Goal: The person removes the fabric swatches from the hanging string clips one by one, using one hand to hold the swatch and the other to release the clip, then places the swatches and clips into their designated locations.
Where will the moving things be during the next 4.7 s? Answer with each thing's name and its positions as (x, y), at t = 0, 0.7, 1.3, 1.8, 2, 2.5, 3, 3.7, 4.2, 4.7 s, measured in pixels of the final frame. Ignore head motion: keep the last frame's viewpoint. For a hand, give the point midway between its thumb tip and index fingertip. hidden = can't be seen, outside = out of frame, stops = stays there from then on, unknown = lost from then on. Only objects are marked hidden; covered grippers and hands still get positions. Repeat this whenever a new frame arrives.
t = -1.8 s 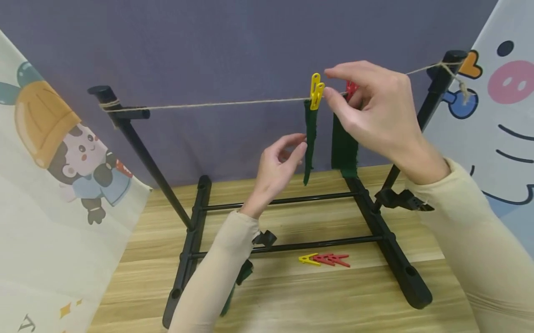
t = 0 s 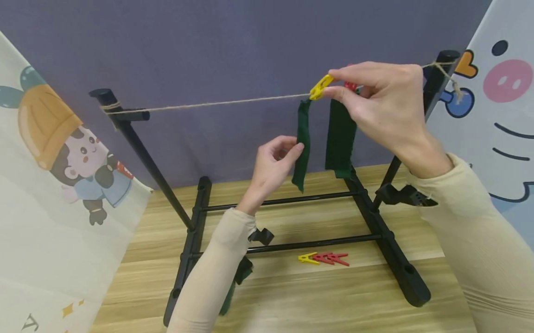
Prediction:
yellow clothespin: (321, 87) (319, 90) (316, 97) (315, 108) (313, 114) (309, 126) (307, 138) (301, 153) (299, 168) (302, 179)
dark green fabric swatch: (303, 145) (291, 168) (286, 170) (285, 172) (284, 173) (282, 178) (278, 183) (271, 189) (265, 195) (261, 200)
left hand: (304, 145) (294, 153) (289, 155) (287, 158) (286, 160) (285, 166) (281, 173) (274, 180) (269, 187) (265, 193)
right hand: (330, 79) (331, 82) (328, 91) (324, 104) (321, 110) (316, 124) (314, 135) (309, 152) (306, 167) (308, 178)

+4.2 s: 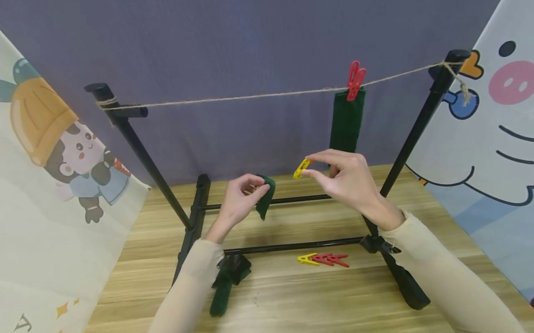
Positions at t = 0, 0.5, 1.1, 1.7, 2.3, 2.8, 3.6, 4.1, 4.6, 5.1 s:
yellow clothespin: (301, 168) (304, 179) (303, 191) (301, 205) (300, 217) (298, 234) (292, 251) (293, 255) (294, 258) (295, 259)
dark green fabric swatch: (265, 195) (262, 201) (257, 208) (254, 214) (245, 215) (241, 229) (234, 255) (228, 261) (229, 265) (229, 273)
left hand: (270, 187) (266, 193) (260, 202) (256, 206) (247, 210) (243, 226) (231, 261) (228, 274) (231, 265) (238, 254)
right hand: (308, 168) (310, 178) (306, 193) (303, 209) (302, 222) (299, 237) (296, 255) (299, 258) (300, 257) (304, 246)

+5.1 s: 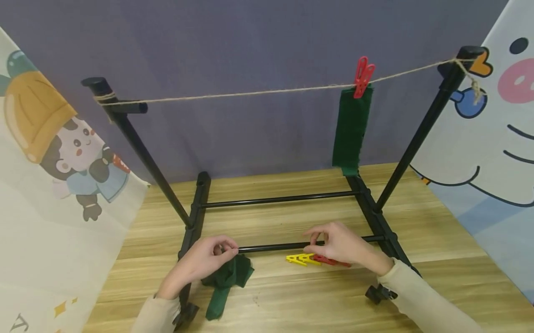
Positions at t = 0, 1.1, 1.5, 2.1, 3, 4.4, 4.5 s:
left hand: (239, 254) (257, 241) (264, 237) (273, 230) (285, 225) (301, 206) (302, 204)
right hand: (306, 246) (319, 220) (321, 212) (325, 200) (330, 187) (350, 146) (354, 142)

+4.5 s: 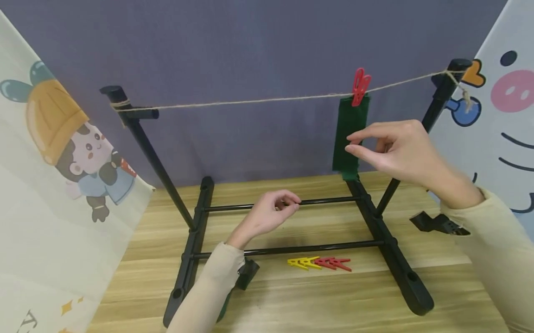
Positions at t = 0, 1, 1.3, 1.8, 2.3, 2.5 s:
left hand: (303, 207) (310, 188) (316, 181) (323, 163) (334, 143) (342, 138)
right hand: (352, 147) (370, 113) (373, 96) (374, 78) (369, 77) (368, 80)

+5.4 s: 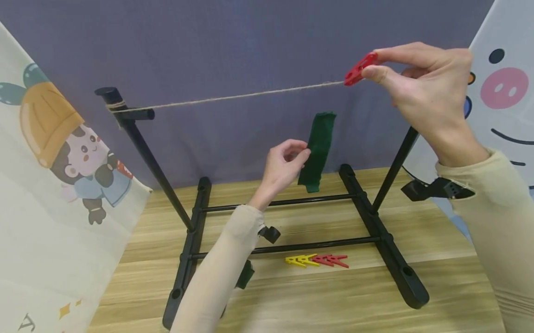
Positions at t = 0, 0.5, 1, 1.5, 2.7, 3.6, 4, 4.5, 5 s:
red clothespin: (360, 69) (360, 80) (354, 95) (347, 112) (334, 149) (329, 171) (322, 177) (318, 183) (314, 193)
dark green fabric swatch: (317, 152) (313, 155) (310, 160) (302, 171) (290, 195) (272, 200) (265, 204) (260, 208) (255, 213)
left hand: (313, 149) (309, 152) (305, 157) (300, 165) (291, 184) (272, 187) (265, 191) (260, 195) (255, 202)
right hand: (376, 59) (375, 72) (366, 89) (358, 109) (340, 151) (334, 168) (327, 175) (321, 183) (318, 194)

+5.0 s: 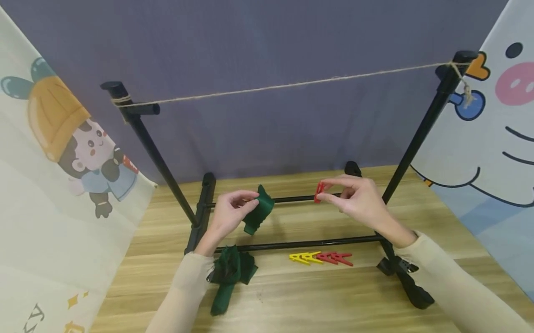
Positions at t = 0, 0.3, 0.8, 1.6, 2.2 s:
red clothespin: (320, 191) (317, 200) (310, 211) (295, 237) (286, 251)
dark green fabric swatch: (259, 210) (255, 213) (253, 225) (243, 259) (244, 263)
left hand: (260, 199) (255, 204) (247, 221) (240, 253) (237, 257)
right hand: (323, 192) (319, 201) (312, 213) (296, 241) (288, 254)

